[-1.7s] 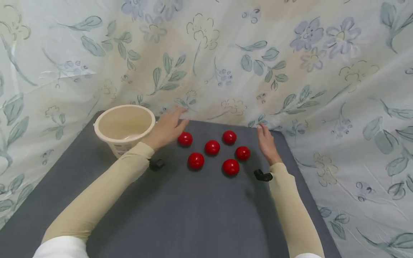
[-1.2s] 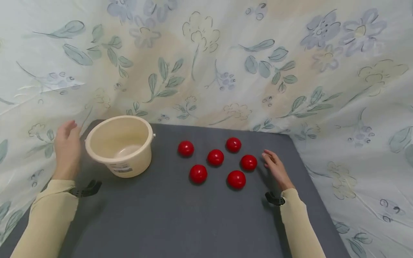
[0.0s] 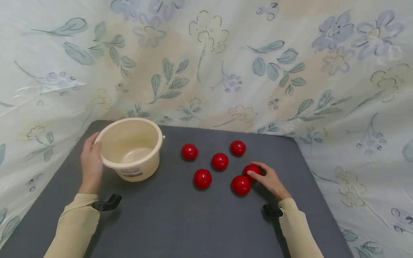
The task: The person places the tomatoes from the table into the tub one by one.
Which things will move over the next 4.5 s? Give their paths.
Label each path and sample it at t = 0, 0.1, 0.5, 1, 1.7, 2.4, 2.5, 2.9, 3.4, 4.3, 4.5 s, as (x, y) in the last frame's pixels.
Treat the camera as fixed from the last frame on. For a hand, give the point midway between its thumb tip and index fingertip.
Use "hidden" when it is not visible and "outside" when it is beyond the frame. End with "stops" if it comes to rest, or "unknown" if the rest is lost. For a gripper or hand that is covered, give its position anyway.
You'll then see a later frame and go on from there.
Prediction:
red tomato: (252, 172) (253, 170) (263, 161) (264, 133) (231, 104) (198, 94) (195, 93) (183, 93) (165, 105) (151, 126) (148, 135)
right hand: (252, 168) (255, 165) (268, 155) (266, 129) (233, 99) (198, 89) (195, 89) (184, 88) (163, 100) (147, 123) (149, 123)

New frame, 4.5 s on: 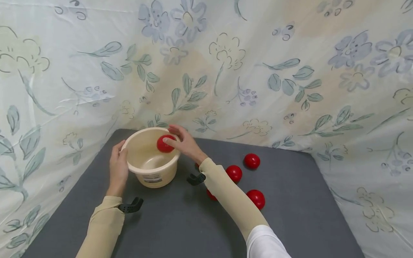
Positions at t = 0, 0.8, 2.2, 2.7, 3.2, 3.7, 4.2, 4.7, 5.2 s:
red tomato: (166, 143) (150, 168) stops
red tomato: (256, 199) (256, 199) (255, 199) (256, 199) (256, 196) (259, 181) (265, 158) (265, 134) (253, 117)
right hand: (167, 132) (214, 126) (257, 193) (255, 195) (255, 193) (260, 178) (265, 153) (266, 129) (255, 111)

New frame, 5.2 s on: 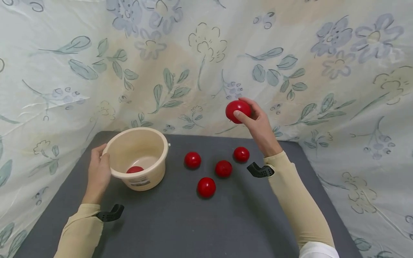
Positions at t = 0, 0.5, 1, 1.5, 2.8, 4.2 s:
red tomato: (238, 111) (217, 100) (190, 104) (166, 123) (149, 148) (151, 157)
right hand: (239, 105) (218, 93) (190, 97) (164, 118) (143, 145) (146, 143)

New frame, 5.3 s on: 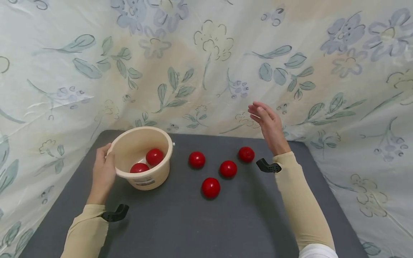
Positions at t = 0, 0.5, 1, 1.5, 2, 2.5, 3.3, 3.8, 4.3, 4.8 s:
red tomato: (228, 170) (228, 170) (228, 170) (227, 169) (228, 168) (227, 168) (232, 162) (238, 149) (243, 126) (232, 106)
right hand: (256, 106) (243, 137) (231, 152) (226, 161) (225, 164) (223, 165) (230, 160) (235, 144) (240, 121) (230, 100)

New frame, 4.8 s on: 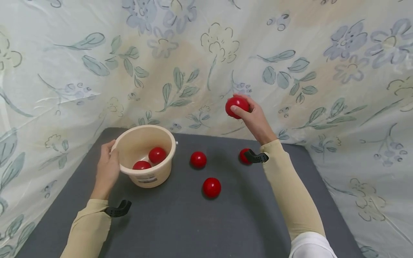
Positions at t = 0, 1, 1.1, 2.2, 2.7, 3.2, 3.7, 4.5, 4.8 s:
red tomato: (237, 107) (184, 114) (180, 117) (160, 147) (161, 148) (157, 156) stops
right hand: (234, 101) (180, 109) (176, 112) (154, 146) (155, 146) (155, 147) (173, 147) (218, 155) (216, 162)

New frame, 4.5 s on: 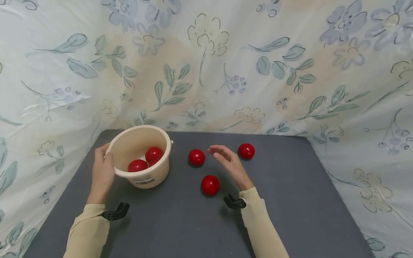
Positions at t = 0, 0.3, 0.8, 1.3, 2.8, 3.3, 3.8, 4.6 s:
red tomato: (210, 185) (210, 185) (210, 185) (211, 184) (222, 156) (234, 135) (239, 110) (201, 97)
right hand: (213, 153) (212, 160) (207, 174) (206, 184) (222, 151) (234, 127) (240, 101) (205, 89)

